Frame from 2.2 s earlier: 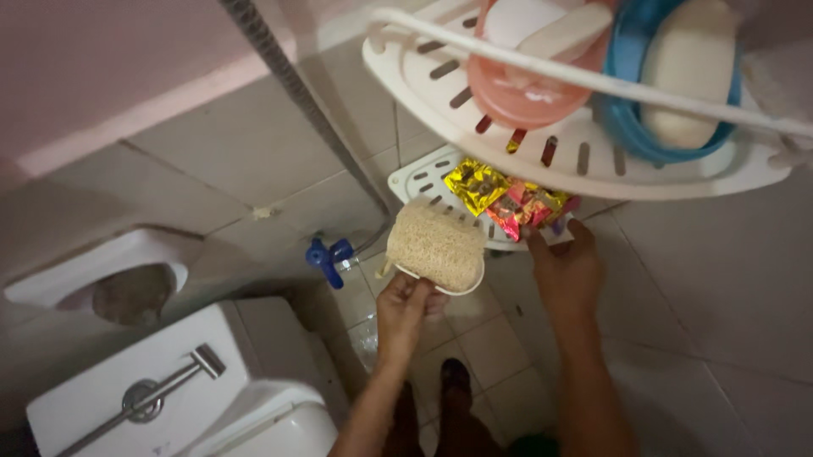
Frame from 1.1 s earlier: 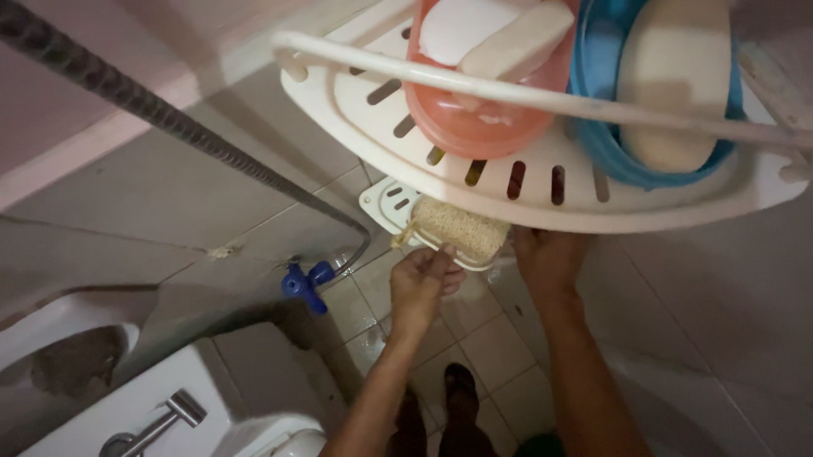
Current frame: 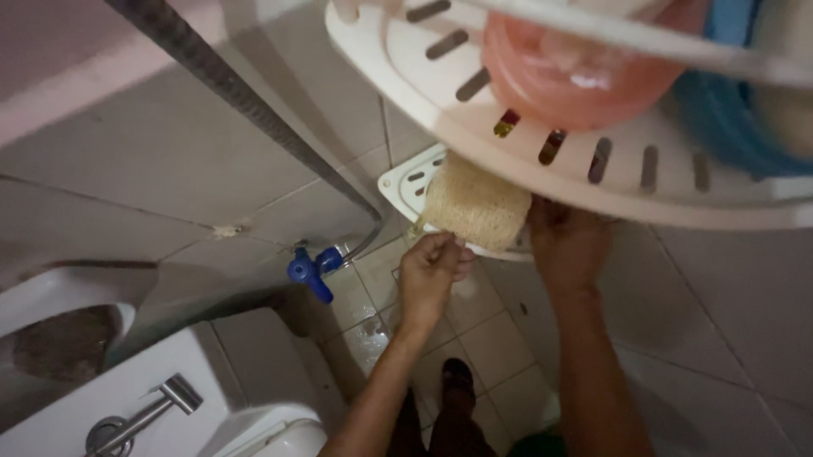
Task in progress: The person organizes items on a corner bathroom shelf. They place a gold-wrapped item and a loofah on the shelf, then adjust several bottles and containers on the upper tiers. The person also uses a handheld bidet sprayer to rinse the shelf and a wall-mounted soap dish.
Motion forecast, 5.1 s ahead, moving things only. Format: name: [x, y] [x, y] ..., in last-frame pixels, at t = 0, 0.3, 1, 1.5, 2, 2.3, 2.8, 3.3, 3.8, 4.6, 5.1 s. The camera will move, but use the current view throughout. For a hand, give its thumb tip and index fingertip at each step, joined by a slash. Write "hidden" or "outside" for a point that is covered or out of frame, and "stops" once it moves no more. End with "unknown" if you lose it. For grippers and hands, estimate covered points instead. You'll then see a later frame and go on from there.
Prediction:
beige loofah sponge: [475, 203] [469, 208] [474, 205] [474, 197] [481, 197] [474, 200] [471, 199] [430, 207] [480, 203] [479, 218] [472, 216]
gold and red foil sachets: hidden [525, 201] [493, 174] [523, 195] [515, 183] [508, 185] [502, 204] stops
small blue and white packet: hidden [558, 207] [551, 188] hidden hidden hidden [565, 226] [577, 243] stops
left hand: [457, 242]/[460, 239] [455, 247]/[459, 243] [458, 245]/[446, 230] [459, 247]/[446, 224] [457, 249]/[445, 221] [448, 252]/[441, 228] [432, 251]/[401, 220] [421, 247]/[416, 242] [414, 244]/[407, 225] [418, 287]/[376, 244] [435, 360]/[410, 317]
right hand: [533, 198]/[551, 190] [527, 204]/[555, 201] [536, 202]/[549, 208] [524, 215]/[550, 205] [538, 197]/[567, 184] [528, 202]/[564, 182] [540, 223]/[580, 200] [454, 265]/[486, 202] [511, 230]/[527, 169] [503, 250]/[522, 199] [490, 261]/[517, 208]

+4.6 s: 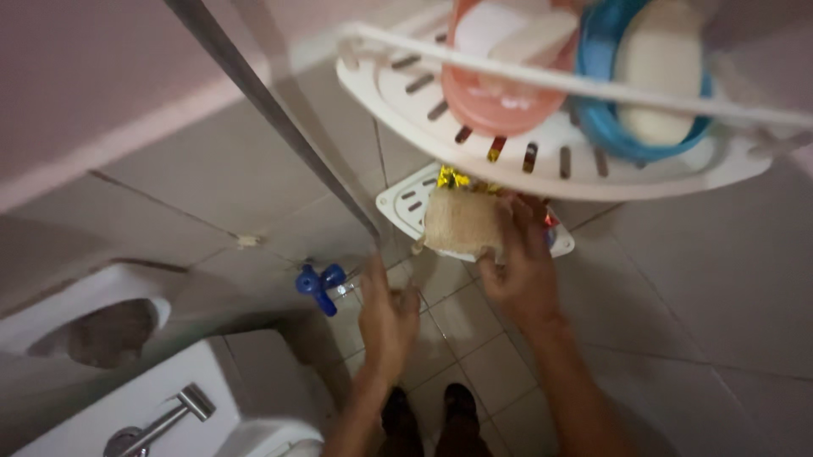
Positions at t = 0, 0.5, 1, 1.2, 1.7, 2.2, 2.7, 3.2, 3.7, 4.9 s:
left hand: [412, 290]/[373, 251] [429, 361]/[405, 321] [421, 369]/[404, 328] [424, 370]/[409, 331] [431, 364]/[414, 327] [439, 348]/[423, 314] [450, 335]/[428, 299] [445, 335]/[423, 301] [436, 330]/[416, 299] [463, 304]/[439, 268]
right hand: [487, 251]/[501, 203] [476, 261]/[497, 210] [460, 261]/[482, 214] [464, 246]/[496, 200] [446, 249]/[482, 197] [478, 261]/[521, 209] [510, 330]/[538, 296] [491, 318]/[526, 277] [481, 261]/[486, 208] [473, 258]/[488, 192]

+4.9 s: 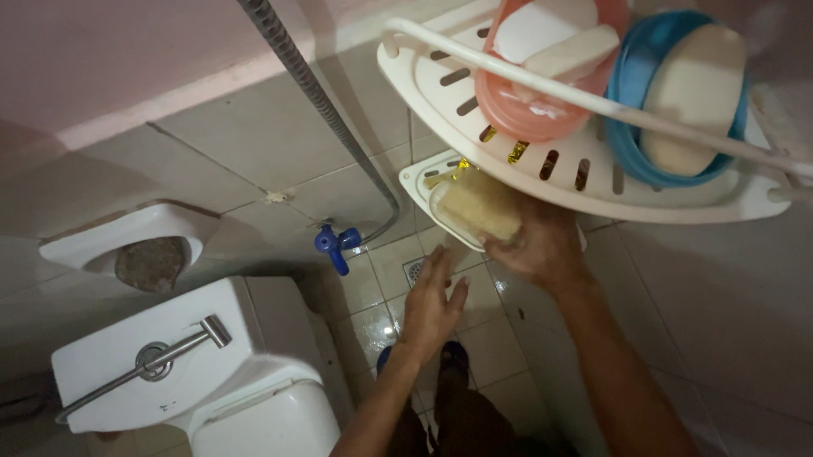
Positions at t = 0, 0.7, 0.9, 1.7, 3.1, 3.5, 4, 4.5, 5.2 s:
beige loofah sponge: [480, 207] [476, 206] [477, 209] [516, 227] stops
blue soap dish with oval soap: [677, 99] [677, 99] [677, 99] [677, 99] [677, 99] [677, 99] [656, 94] [660, 100] [667, 58]
left hand: [467, 279]/[449, 243] [479, 279]/[465, 241] [475, 281]/[463, 242] [434, 316]/[428, 289] [478, 328]/[472, 286] [471, 243]/[462, 188] [496, 226]/[495, 161] stops
right hand: [483, 238]/[508, 178] [477, 246]/[511, 186] [481, 247]/[517, 188] [551, 363]/[607, 340] [658, 298]/[719, 273] [662, 211]/outside [626, 145]/[748, 21] [664, 184]/[752, 30] [655, 67]/[647, 20]

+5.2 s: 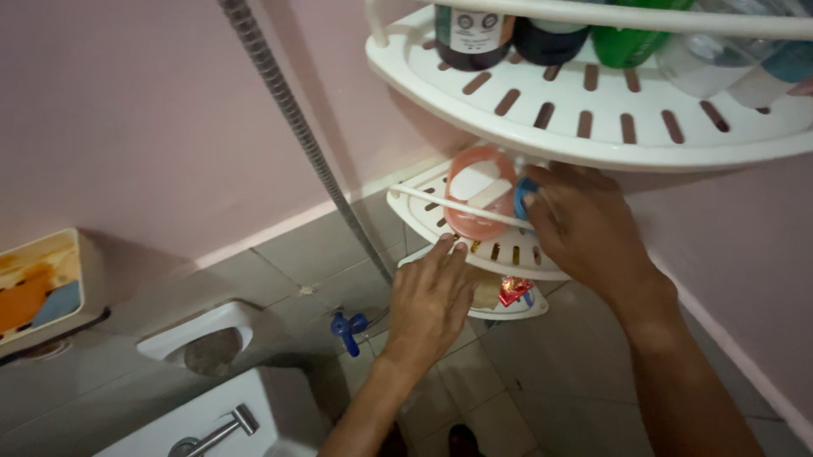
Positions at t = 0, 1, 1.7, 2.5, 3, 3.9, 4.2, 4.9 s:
blue soap dish with oval soap: [527, 199] [538, 240] [538, 240] [538, 240] [538, 240] hidden hidden [565, 210]
pink soap dish with soap bars: [481, 193] [475, 189] [465, 197] [465, 192] [467, 201] stops
left hand: [471, 286]/[461, 246] [464, 290]/[456, 245] [464, 296]/[458, 246] [492, 293]/[480, 239] [489, 296]/[479, 237] [484, 280]/[469, 237] [481, 284]/[469, 237] [480, 290]/[466, 238]
right hand: [529, 198]/[523, 174] [494, 162]/[499, 152] [465, 157]/[483, 144] [478, 202]/[506, 184] [486, 201]/[497, 176] [481, 236]/[498, 174] [476, 228]/[499, 169] [550, 233]/[589, 182]

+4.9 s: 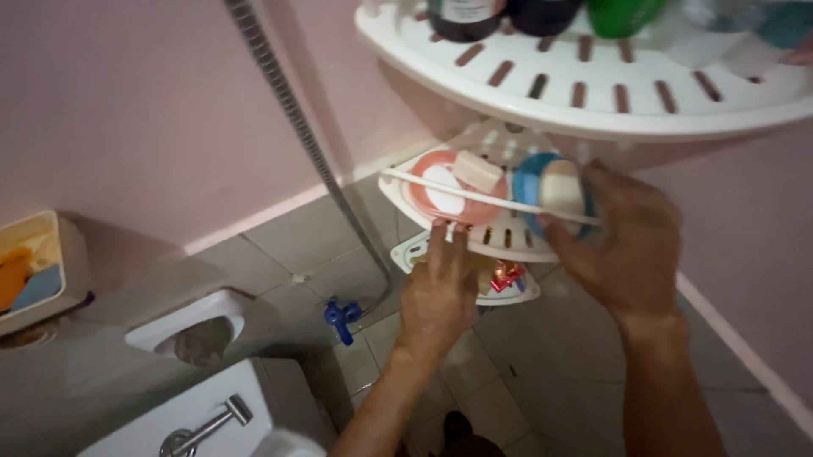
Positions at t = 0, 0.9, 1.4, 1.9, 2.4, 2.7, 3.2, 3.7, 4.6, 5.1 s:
blue soap dish with oval soap: [553, 194] [553, 208] [547, 204] [544, 202] [546, 219] [550, 221] [562, 215] [559, 224] stops
left hand: [472, 279]/[457, 227] [471, 278]/[464, 230] [470, 278]/[461, 229] [469, 277]/[461, 231] [462, 276]/[459, 229] [468, 281]/[461, 230] [474, 288]/[461, 246] [472, 291]/[463, 250] [465, 263]/[452, 217] [464, 265]/[449, 214]
right hand: [540, 219]/[578, 168] [517, 250]/[581, 173] [540, 238]/[568, 171] [541, 236]/[550, 170] [559, 258]/[550, 179] [567, 260]/[552, 175] [578, 261]/[589, 178] [571, 262]/[590, 180] [626, 249]/[653, 191] [697, 199]/[733, 141]

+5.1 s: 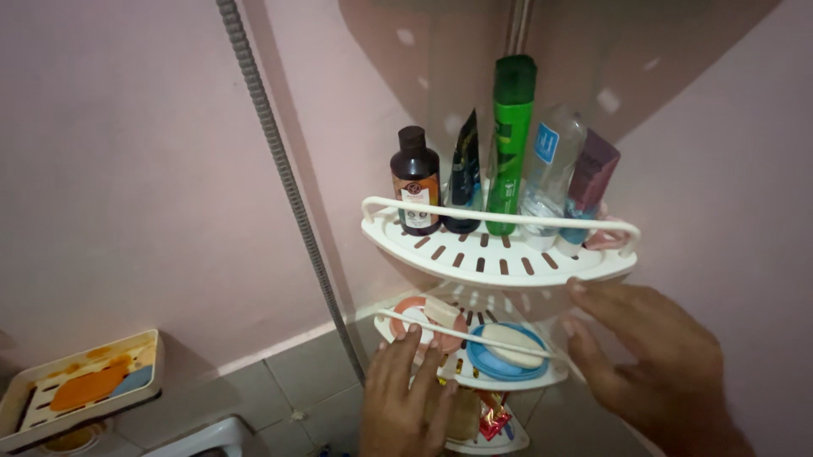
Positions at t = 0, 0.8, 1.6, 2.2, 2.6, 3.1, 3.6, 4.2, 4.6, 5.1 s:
brown bottle with orange label: [415, 184] [415, 184] [415, 184] [415, 184] [421, 182] [432, 169] [440, 169] stops
left hand: [450, 386]/[435, 344] [441, 394]/[424, 358] [417, 372]/[400, 337] [417, 259]/[377, 216] [432, 200]/[389, 153] [449, 182]/[410, 138] [445, 192]/[391, 148] [513, 295]/[495, 225] [505, 284]/[492, 226] [486, 267]/[494, 213]
right hand: [574, 327]/[578, 294] [550, 281]/[561, 252] [610, 260]/[632, 238] [614, 210]/[639, 175] [604, 200]/[630, 162] [595, 193]/[616, 169] [589, 201]/[618, 172] [604, 260]/[620, 239] [552, 286]/[558, 273] [559, 281]/[564, 268]

